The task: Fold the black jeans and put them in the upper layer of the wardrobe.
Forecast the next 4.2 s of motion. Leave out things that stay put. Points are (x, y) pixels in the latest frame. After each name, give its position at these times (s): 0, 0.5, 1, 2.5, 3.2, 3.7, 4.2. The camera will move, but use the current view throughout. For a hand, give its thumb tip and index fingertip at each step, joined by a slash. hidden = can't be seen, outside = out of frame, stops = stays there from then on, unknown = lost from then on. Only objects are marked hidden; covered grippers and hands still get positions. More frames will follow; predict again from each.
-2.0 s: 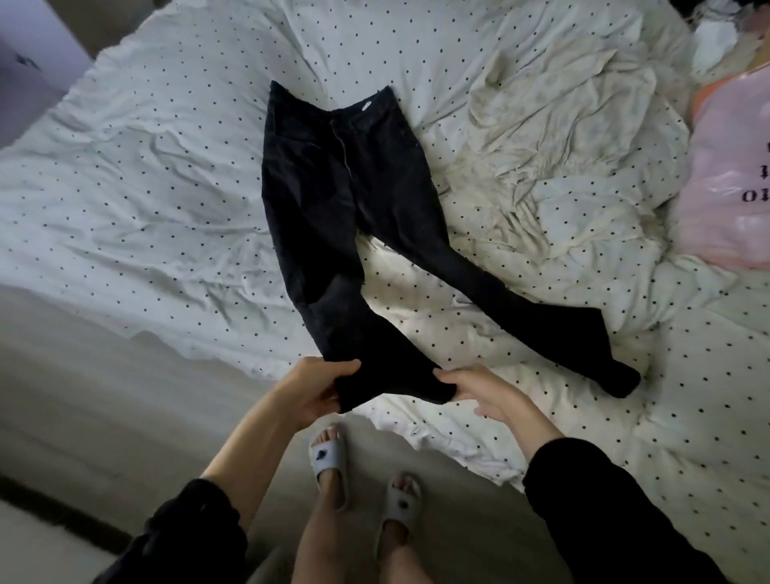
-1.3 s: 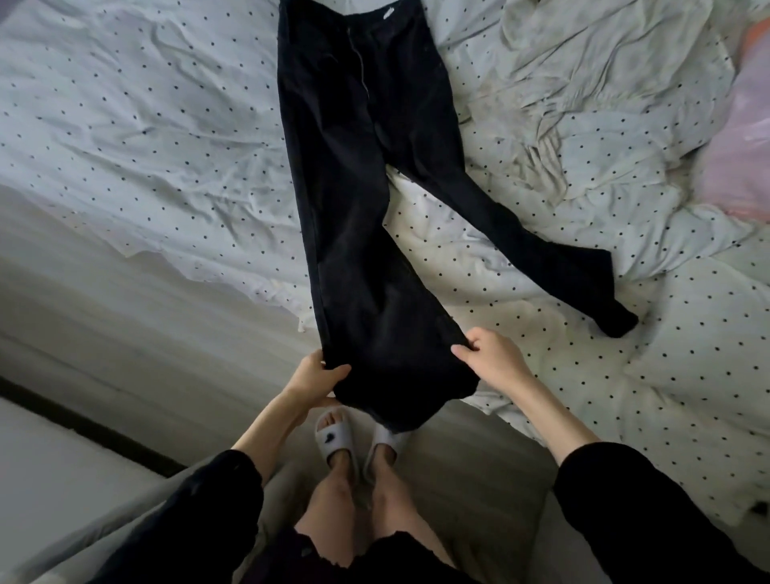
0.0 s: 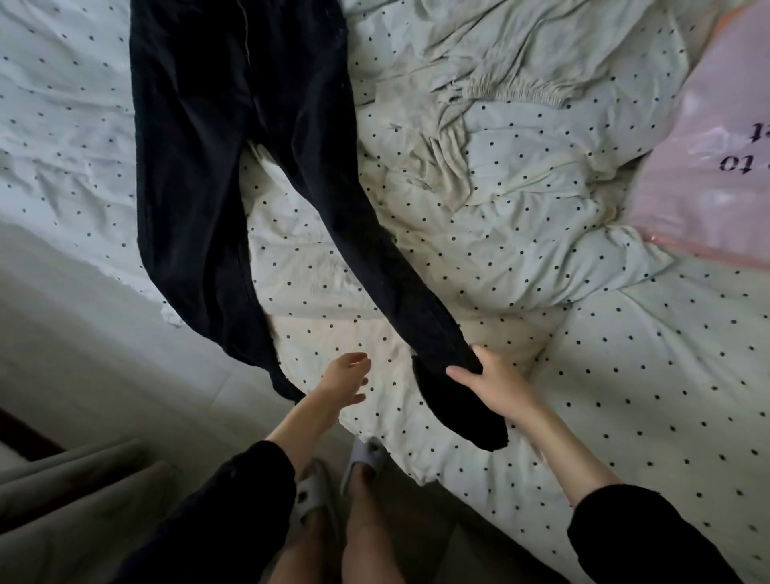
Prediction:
black jeans: (259, 126) (261, 152) (333, 205) (208, 122) (219, 88) (211, 102) (262, 112)
left hand: (368, 360)/(366, 355) (352, 424)/(350, 414) (383, 412)/(368, 404) (112, 98)/(121, 99) (153, 193)/(161, 197) (175, 144)/(188, 155) (252, 128)/(259, 136)
right hand: (446, 364)/(447, 359) (481, 419)/(479, 437) (469, 415)/(475, 419) (202, 131)/(221, 114) (148, 234)/(171, 222) (200, 222)/(228, 229) (294, 243)/(316, 243)

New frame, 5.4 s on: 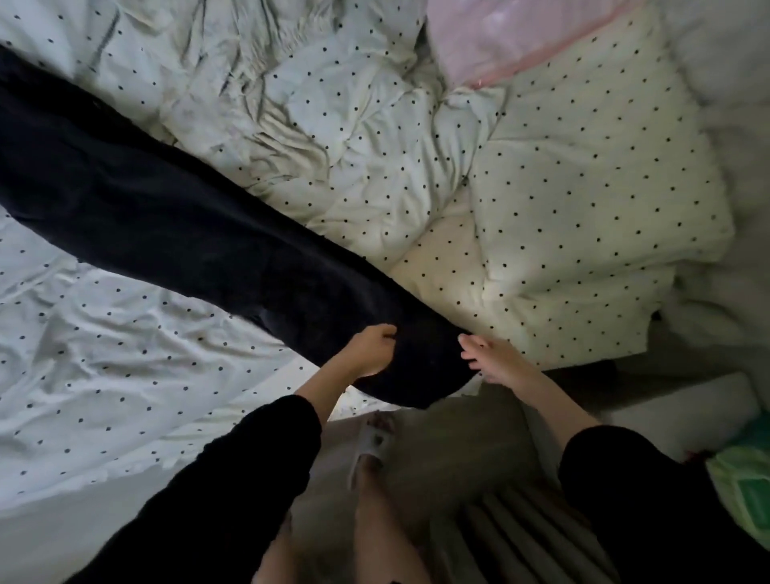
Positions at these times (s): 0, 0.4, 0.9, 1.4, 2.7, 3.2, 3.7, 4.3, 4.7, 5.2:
black jeans: (192, 229) (223, 243) (209, 240) (198, 234) (158, 196) (72, 156) (119, 202) (202, 219) (176, 212) (254, 257)
left hand: (392, 343)/(395, 330) (332, 359)/(351, 318) (314, 348)/(322, 300) (200, 297)/(203, 258) outside outside (67, 240)/(81, 211) (82, 193)/(86, 195) (48, 186)/(46, 173) (206, 295)/(233, 277)
right hand: (458, 335)/(461, 338) (445, 333)/(455, 327) (464, 327)/(472, 314) (259, 247)/(267, 219) (43, 179)/(48, 143) outside (93, 141)/(116, 128) (139, 252)/(155, 223) (152, 233)/(160, 215) (230, 243)/(248, 222)

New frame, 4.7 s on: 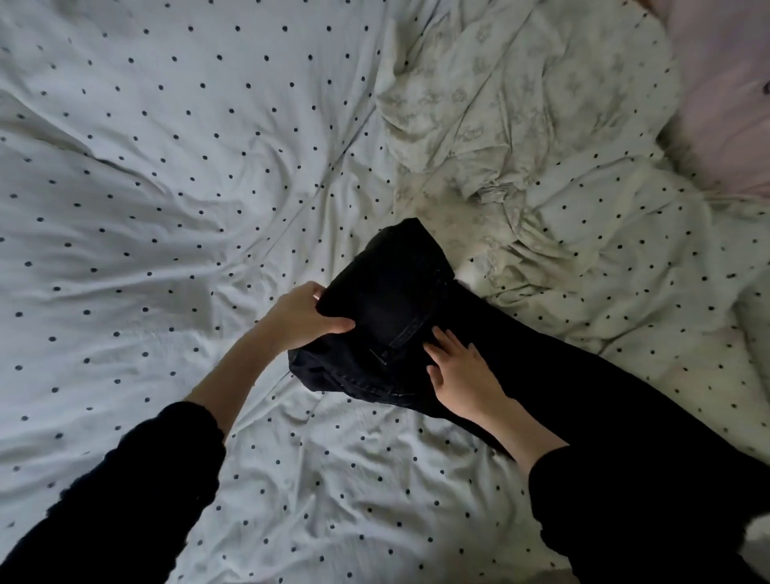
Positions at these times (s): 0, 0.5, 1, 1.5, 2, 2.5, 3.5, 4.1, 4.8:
black jeans: (451, 337) (571, 411) (557, 409) (622, 439) (734, 505) (717, 500) (709, 430) (636, 417) (636, 417)
left hand: (352, 320)/(329, 295) (537, 465)/(544, 433) (475, 376)/(449, 359) (581, 421)/(559, 376) (737, 558)/(727, 514) (712, 501)/(640, 449) (748, 504)/(742, 423) (666, 477)/(614, 410) (632, 416)/(602, 366)
right hand: (428, 362)/(423, 334) (556, 400)/(560, 366) (527, 428)/(541, 378) (607, 468)/(592, 433) outside/(765, 504) (695, 516)/(715, 473) outside (639, 419)/(627, 385) (671, 428)/(691, 378)

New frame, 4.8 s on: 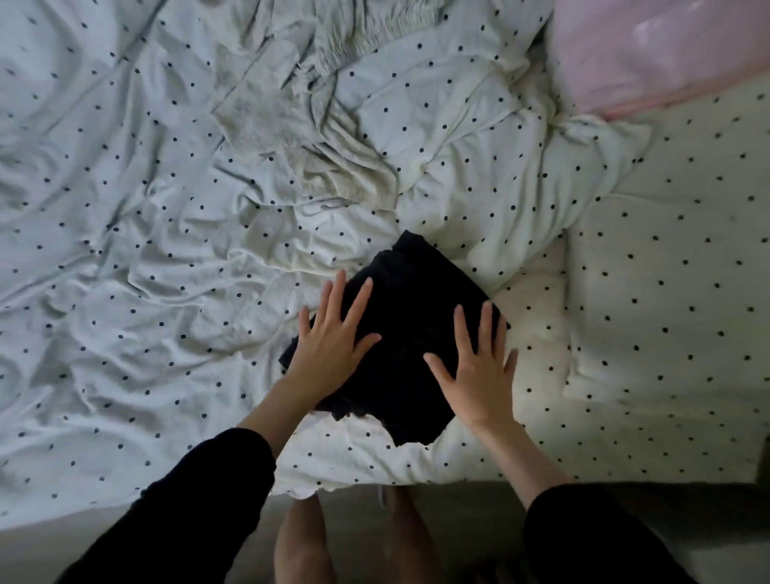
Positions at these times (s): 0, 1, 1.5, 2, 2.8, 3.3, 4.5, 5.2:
black jeans: (399, 337) (202, 397) hidden hidden hidden hidden hidden hidden
left hand: (383, 331)/(368, 279) (31, 459)/(137, 381) unknown
right hand: (426, 349)/(463, 302) (295, 313)/(312, 262) unknown

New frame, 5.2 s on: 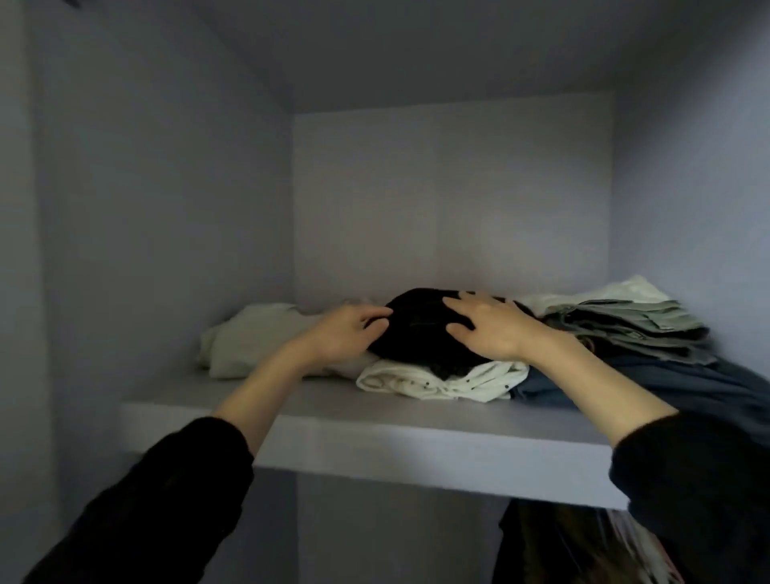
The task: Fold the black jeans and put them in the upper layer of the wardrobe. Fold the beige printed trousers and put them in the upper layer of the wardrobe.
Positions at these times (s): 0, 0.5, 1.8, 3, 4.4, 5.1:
black jeans: (433, 328) (437, 386) hidden hidden hidden hidden
left hand: (385, 319)/(393, 307) outside unknown
right hand: (445, 322)/(442, 293) outside unknown

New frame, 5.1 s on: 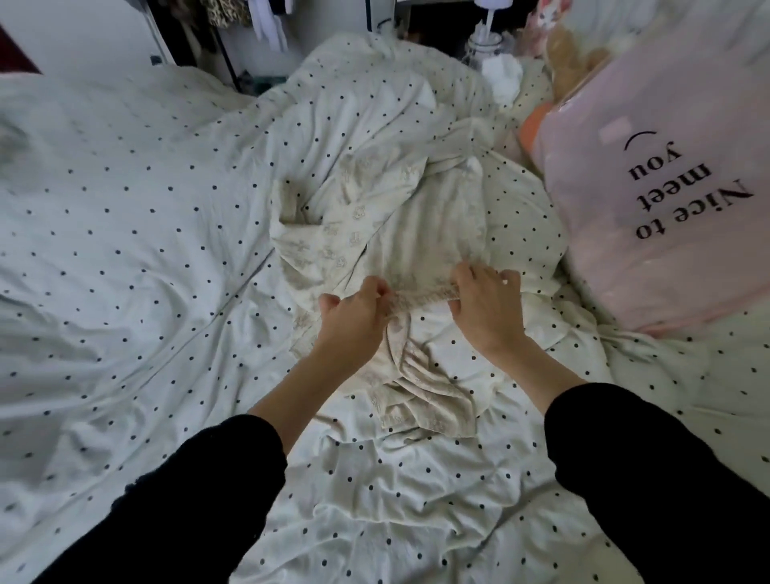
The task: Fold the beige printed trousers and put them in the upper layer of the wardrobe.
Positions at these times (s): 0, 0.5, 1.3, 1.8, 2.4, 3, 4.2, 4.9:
beige printed trousers: (385, 253) (361, 268) outside outside outside outside (246, 356) (262, 361)
left hand: (390, 290)/(385, 292) (112, 105)/(153, 90) unknown
right hand: (460, 307)/(461, 292) outside unknown

